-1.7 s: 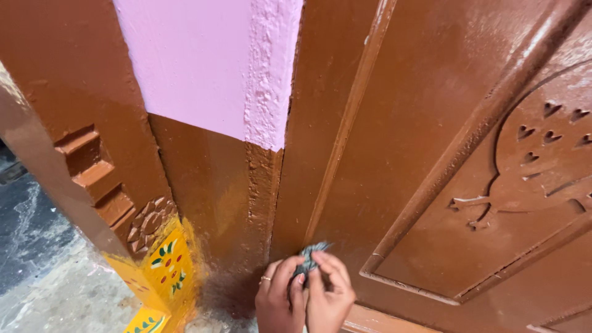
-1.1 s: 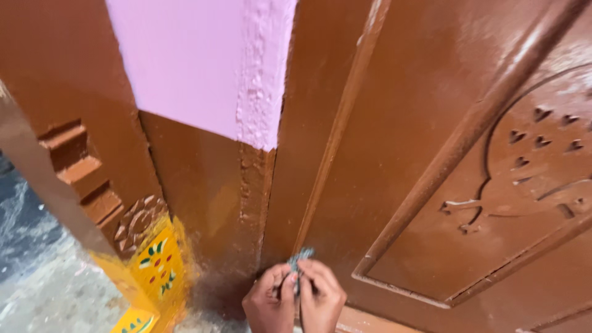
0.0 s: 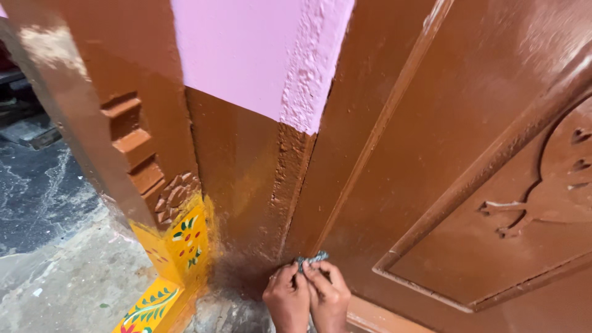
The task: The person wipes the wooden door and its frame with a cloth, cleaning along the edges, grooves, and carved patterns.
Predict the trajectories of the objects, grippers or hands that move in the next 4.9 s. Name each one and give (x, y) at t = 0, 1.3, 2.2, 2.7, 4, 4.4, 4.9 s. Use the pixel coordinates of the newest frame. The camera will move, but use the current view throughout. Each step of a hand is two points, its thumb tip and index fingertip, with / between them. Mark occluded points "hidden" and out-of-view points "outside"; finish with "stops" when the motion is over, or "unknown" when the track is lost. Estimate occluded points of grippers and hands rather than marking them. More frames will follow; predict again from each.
grey speckled cloth: (310, 261) (300, 235) (288, 272) (293, 261) (299, 278) (298, 265) (302, 249)
left hand: (298, 268)/(297, 264) (288, 279)/(289, 250) (276, 291)/(277, 294) (268, 279)/(270, 264) (288, 283)/(283, 280) (291, 278)/(291, 262) (299, 272)/(292, 250)
right hand: (307, 274)/(308, 264) (293, 260)/(289, 238) (287, 295)/(283, 282) (297, 281)/(282, 260) (313, 281)/(311, 276) (306, 274)/(297, 263) (309, 264)/(306, 249)

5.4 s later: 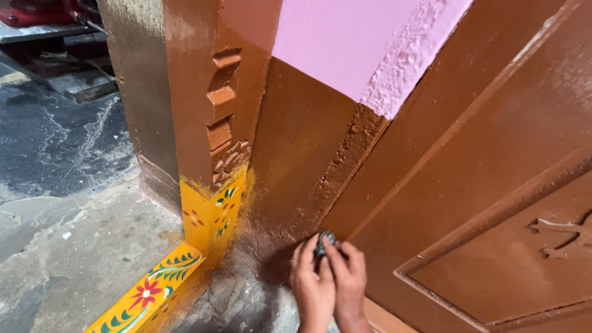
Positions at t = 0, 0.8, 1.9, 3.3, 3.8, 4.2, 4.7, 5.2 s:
grey speckled cloth: (324, 243) (313, 245) (306, 256) (298, 260) (294, 268) (302, 279) (302, 268) (296, 272)
left hand: (321, 258)/(314, 238) (320, 267)/(318, 242) (311, 280)/(307, 256) (298, 280)/(296, 269) (295, 284)/(292, 274) (304, 290)/(298, 280) (299, 278)/(296, 272) (298, 280)/(292, 274)
right hand: (325, 261)/(328, 244) (326, 270)/(325, 252) (317, 282)/(316, 263) (304, 280)/(301, 267) (298, 291)/(297, 277) (312, 298)/(304, 286) (310, 291)/(308, 275) (309, 296)/(305, 280)

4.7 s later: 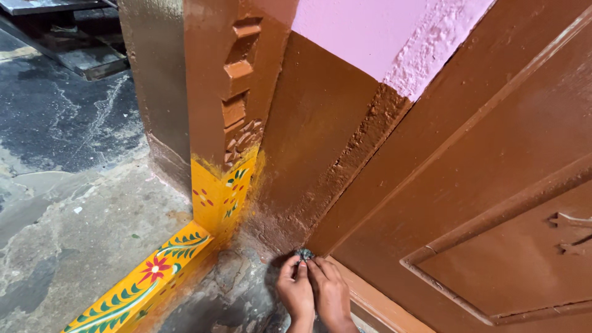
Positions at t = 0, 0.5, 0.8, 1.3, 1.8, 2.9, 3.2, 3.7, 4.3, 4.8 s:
grey speckled cloth: (304, 254) (298, 258) (303, 252) (312, 252) (309, 258) (326, 251) (319, 258) (329, 250) (338, 234) (339, 242)
left hand: (301, 264)/(299, 258) (300, 266)/(294, 260) (305, 258)/(299, 258) (314, 253)/(313, 257) (310, 260)/(309, 262) (323, 256)/(318, 255) (320, 259)/(314, 258) (333, 255)/(328, 254) (340, 239)/(336, 237) (340, 249)/(334, 250)
right hand: (312, 277)/(311, 262) (310, 282)/(308, 266) (311, 281)/(310, 260) (312, 281)/(322, 257) (314, 284)/(315, 262) (332, 262)/(334, 253) (325, 268)/(326, 265) (340, 261)/(341, 251) (347, 242)/(347, 241) (349, 250)/(349, 245)

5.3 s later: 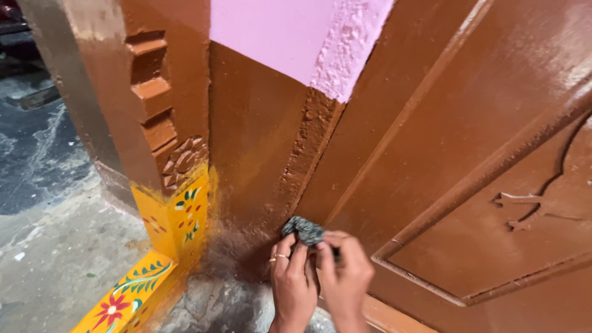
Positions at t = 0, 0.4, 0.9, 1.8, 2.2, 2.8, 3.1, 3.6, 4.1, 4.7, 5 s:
grey speckled cloth: (304, 230) (350, 200) (363, 182) (346, 180) (340, 219) (350, 196) (337, 204) (402, 121) (357, 187) (351, 270) (362, 286)
left hand: (310, 255)/(310, 240) (325, 264)/(318, 220) (316, 260)/(320, 217) (311, 264)/(320, 219) (312, 266)/(321, 227) (311, 266)/(317, 223) (309, 266)/(316, 242) (311, 273)/(319, 226) (314, 274)/(318, 226) (359, 290)/(346, 240) (341, 280)/(345, 264)
right hand: (324, 243)/(329, 239) (359, 205)/(364, 185) (382, 175)/(385, 160) (361, 165)/(367, 158) (355, 210)/(356, 200) (369, 175)/(374, 177) (354, 183)/(358, 182) (437, 73)/(444, 74) (368, 171)/(374, 172) (364, 259)/(375, 255) (390, 289)/(391, 269)

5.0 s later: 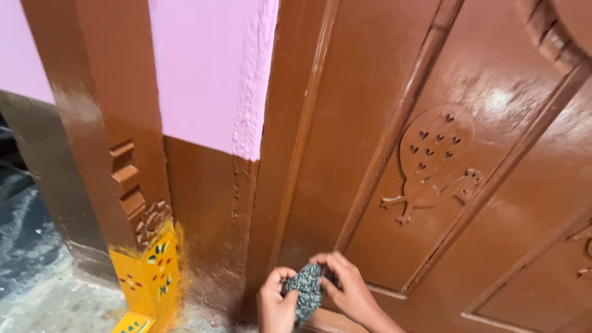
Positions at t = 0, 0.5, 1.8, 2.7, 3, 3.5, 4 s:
grey speckled cloth: (305, 289) (336, 237) (368, 157) (371, 125) (392, 99) (428, 86) (433, 39)
left hand: (294, 292)/(296, 278) (328, 248)/(334, 229) (375, 189)/(381, 164) (380, 163)/(375, 134) (404, 128)/(401, 95) (428, 100)/(434, 93) (424, 84)/(441, 39)
right hand: (319, 281)/(316, 266) (341, 272)/(341, 239) (445, 151)/(470, 124) (445, 126)/(464, 108) (436, 128)/(461, 111) (424, 129)/(450, 112) (423, 125)/(455, 111)

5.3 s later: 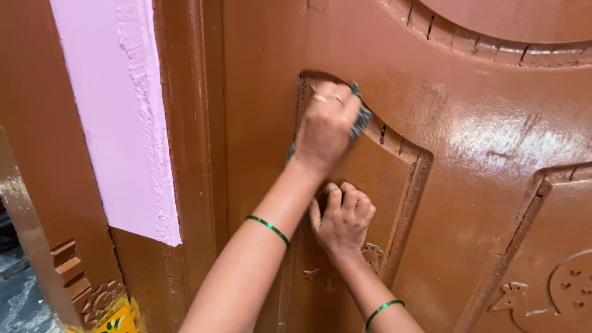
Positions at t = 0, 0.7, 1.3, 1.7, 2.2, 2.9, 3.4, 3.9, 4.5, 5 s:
grey speckled cloth: (358, 117) (384, 120) (376, 113) (393, 128) (318, 133) (311, 215) (329, 100) (371, 131) (438, 166) (423, 202)
left hand: (348, 106)/(348, 106) (376, 147)/(386, 136) (365, 135)/(361, 137) (385, 150)/(380, 149) (311, 135)/(315, 128) (304, 207)/(307, 198) (331, 108)/(336, 102) (353, 131)/(359, 124) (429, 186)/(427, 176) (414, 219)/(416, 209)
right hand: (315, 199)/(334, 186) (361, 178)/(391, 152) (361, 176)/(392, 148) (361, 177)/(391, 151) (362, 175)/(391, 147) (362, 177)/(391, 149) (364, 176)/(392, 148) (414, 190)/(428, 154) (438, 185)/(446, 153) (439, 191)/(442, 158)

